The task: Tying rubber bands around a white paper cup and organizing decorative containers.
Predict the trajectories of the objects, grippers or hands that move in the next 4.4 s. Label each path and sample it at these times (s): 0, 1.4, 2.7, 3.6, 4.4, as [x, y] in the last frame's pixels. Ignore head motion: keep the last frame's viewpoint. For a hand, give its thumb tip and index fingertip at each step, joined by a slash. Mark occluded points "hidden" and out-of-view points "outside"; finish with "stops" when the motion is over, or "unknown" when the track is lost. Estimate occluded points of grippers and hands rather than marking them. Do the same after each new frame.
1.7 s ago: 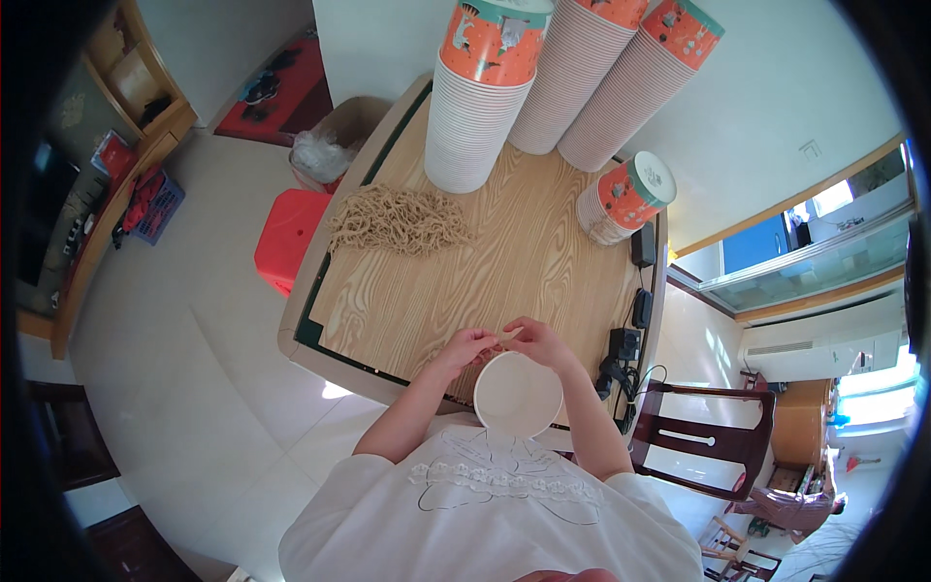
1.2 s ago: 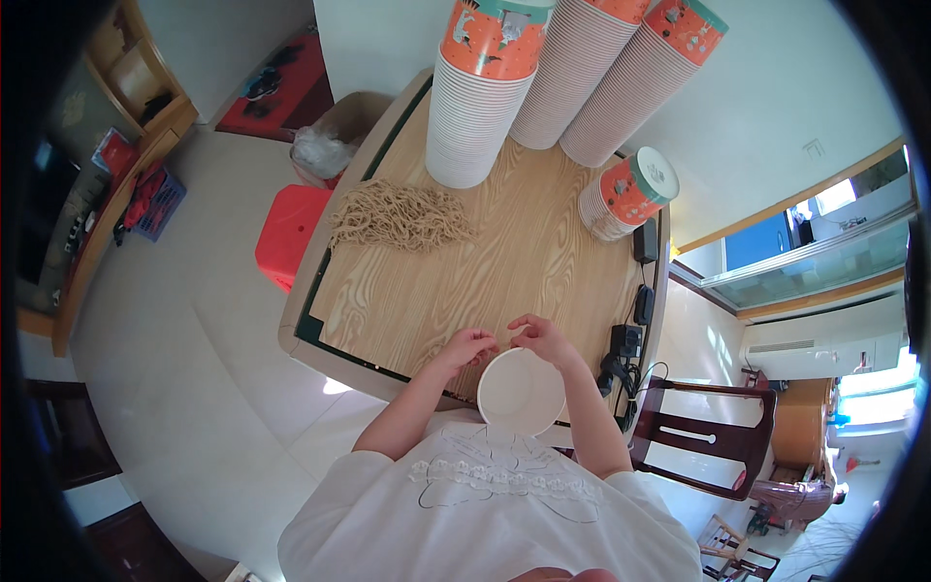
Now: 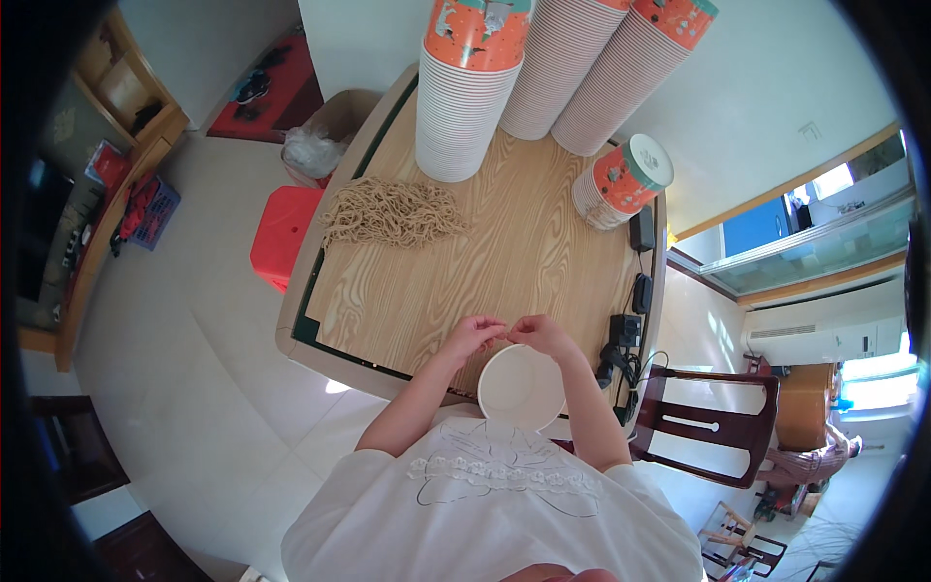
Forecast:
left hand: [499, 328]/[503, 326] [504, 330]/[506, 333] [499, 332]/[502, 333] [517, 318]/[516, 320] [516, 313]/[516, 316]

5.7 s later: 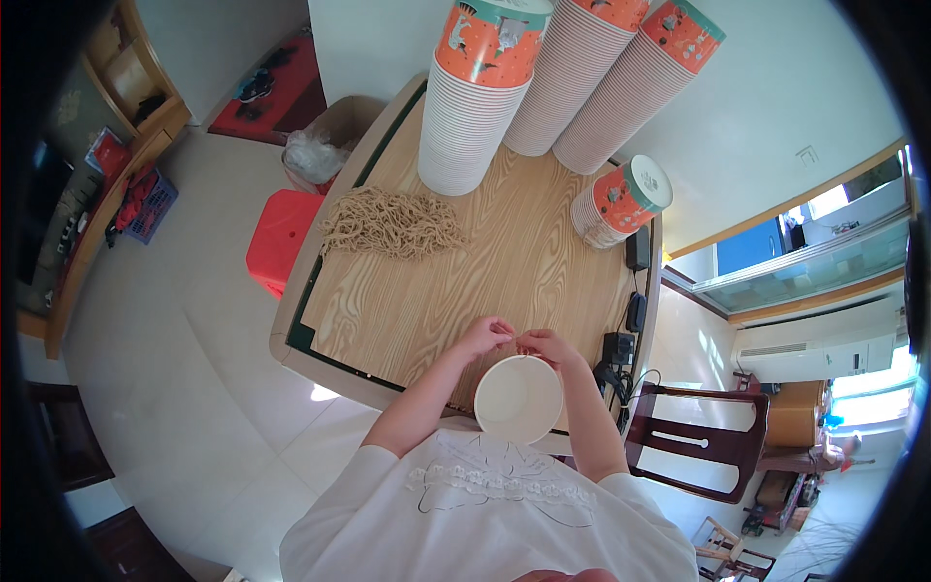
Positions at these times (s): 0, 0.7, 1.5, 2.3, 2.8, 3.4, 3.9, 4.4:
white paper cup: [518, 400] [519, 398] [519, 399] [522, 402] [525, 397] [504, 358] [506, 374] [506, 374]
tan twine string: [515, 342] [515, 350] [519, 351] [518, 357] [525, 361] [541, 367] [497, 336] [504, 358]
left hand: [510, 338]/[511, 333] [486, 331]/[489, 325] [513, 353]/[512, 348] [508, 360]/[507, 355] [498, 361]/[497, 357] [460, 315]/[460, 311] [485, 336]/[494, 327] [495, 353]/[498, 350]
right hand: [520, 340]/[517, 346] [520, 347]/[520, 354] [523, 347]/[526, 356] [527, 356]/[528, 360] [534, 364]/[530, 354] [553, 361]/[555, 357] [503, 343]/[500, 322] [521, 362]/[523, 335]

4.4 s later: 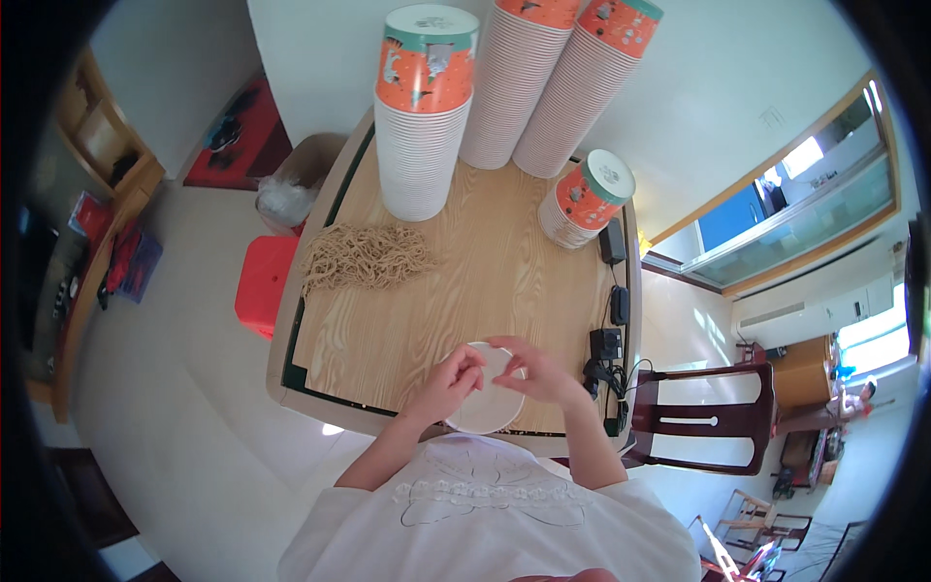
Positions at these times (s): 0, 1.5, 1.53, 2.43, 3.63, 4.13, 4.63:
tan twine string: [487, 372] [498, 371] [497, 372] [510, 362] [511, 368] [496, 353] [506, 362]
left hand: [477, 370]/[480, 366] [501, 382]/[500, 365] [501, 381]/[498, 367] [500, 369]/[491, 369] [505, 372]/[507, 369] [490, 372]/[487, 369] [496, 365]/[494, 366]
right hand: [505, 375]/[503, 348] [510, 376]/[510, 371] [511, 375]/[510, 371] [524, 347]/[522, 361] [517, 370]/[519, 369] [503, 349]/[503, 341] [521, 356]/[515, 352]

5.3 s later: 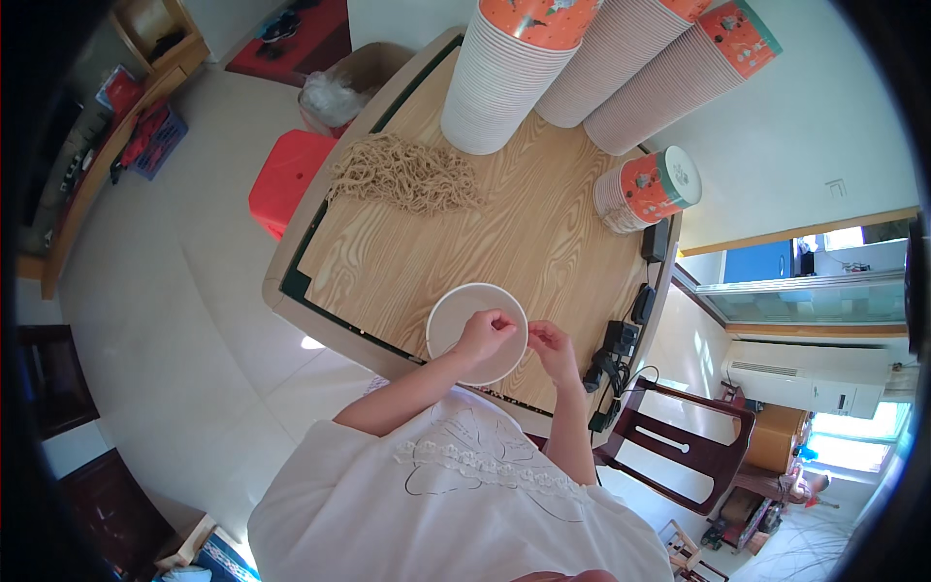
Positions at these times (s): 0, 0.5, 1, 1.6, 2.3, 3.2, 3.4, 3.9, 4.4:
white paper cup: [477, 333] [475, 334] [476, 333] [473, 332] [473, 334] [471, 332] [470, 343] [505, 369] [505, 371]
tan twine string: [524, 329] [523, 330] [523, 329] [522, 326] [522, 328] [526, 327] [519, 318] [514, 304] [517, 312]
right hand: [529, 337]/[526, 329] [526, 336]/[524, 327] [528, 334]/[528, 328] [528, 331]/[529, 323] [524, 331]/[524, 325] [523, 332]/[522, 324] [521, 324]/[520, 316] [519, 310]/[519, 305] [527, 307]/[528, 303]

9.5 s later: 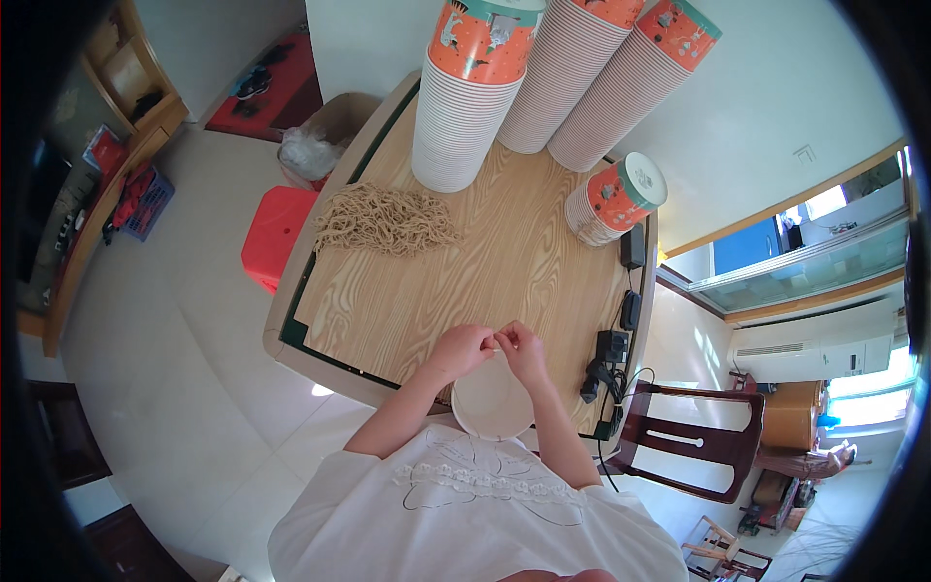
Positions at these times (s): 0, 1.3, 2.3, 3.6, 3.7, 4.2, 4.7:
left hand: [492, 355]/[487, 347] [488, 348]/[490, 344] [491, 333]/[493, 339] [487, 338]/[490, 335] [487, 339]/[490, 336] [487, 336]/[489, 334] [477, 335]/[478, 330]

